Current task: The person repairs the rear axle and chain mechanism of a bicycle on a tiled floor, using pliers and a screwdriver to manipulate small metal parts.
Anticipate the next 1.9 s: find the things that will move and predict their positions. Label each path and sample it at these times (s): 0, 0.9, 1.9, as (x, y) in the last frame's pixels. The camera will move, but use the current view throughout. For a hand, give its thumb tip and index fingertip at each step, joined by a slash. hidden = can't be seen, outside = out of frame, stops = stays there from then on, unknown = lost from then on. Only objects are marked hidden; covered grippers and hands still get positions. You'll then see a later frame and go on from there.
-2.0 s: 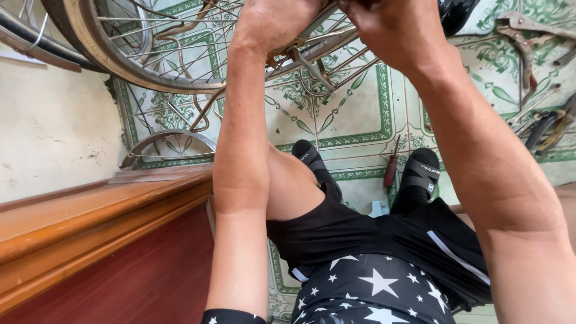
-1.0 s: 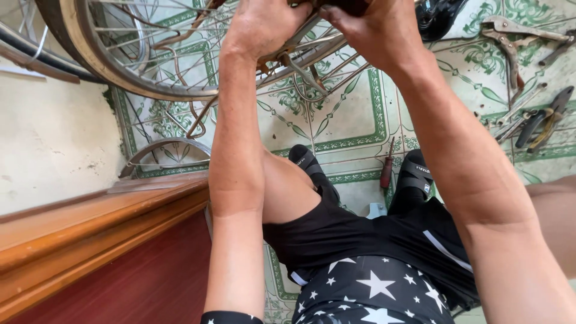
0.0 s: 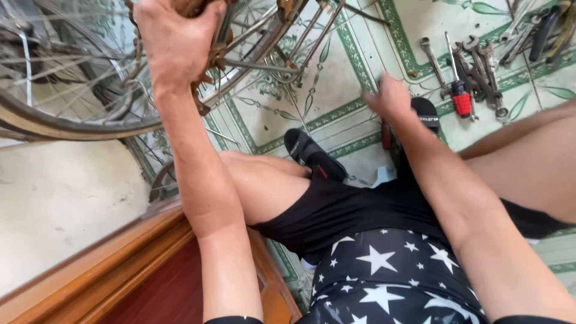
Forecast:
screwdriver with dark red handle: (386, 133) (346, 97) (288, 40)
right hand: (361, 94)/(378, 84) (340, 94)/(344, 75) (294, 53)/(288, 25)

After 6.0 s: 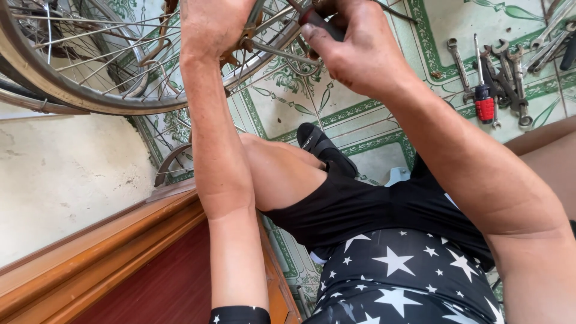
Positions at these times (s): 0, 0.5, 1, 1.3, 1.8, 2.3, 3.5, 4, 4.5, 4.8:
right hand: (306, 32)/(310, 11) (308, 30)/(303, 8) (306, 24)/(305, 13) (308, 32)/(313, 5) (308, 39)/(309, 0) (313, 38)/outside (313, 32)/(313, 12) (321, 39)/(324, 20) (311, 34)/(305, 25) (311, 42)/(316, 22)

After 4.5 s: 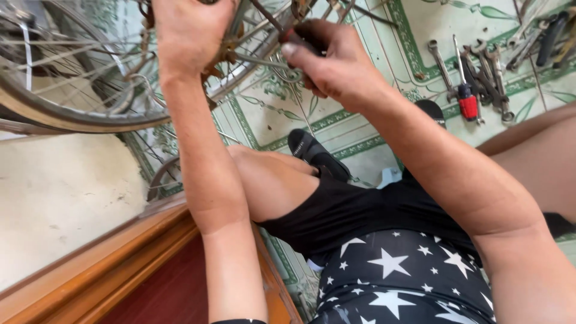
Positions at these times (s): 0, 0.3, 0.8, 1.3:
screwdriver with dark red handle: (290, 37) (289, 38) (310, 53) (367, 118)
left hand: outside outside (233, 1)/outside (223, 4)/outside
right hand: (289, 48)/(284, 39) (290, 56)/(294, 35) (316, 67)/(318, 57) (369, 125)/(373, 117)

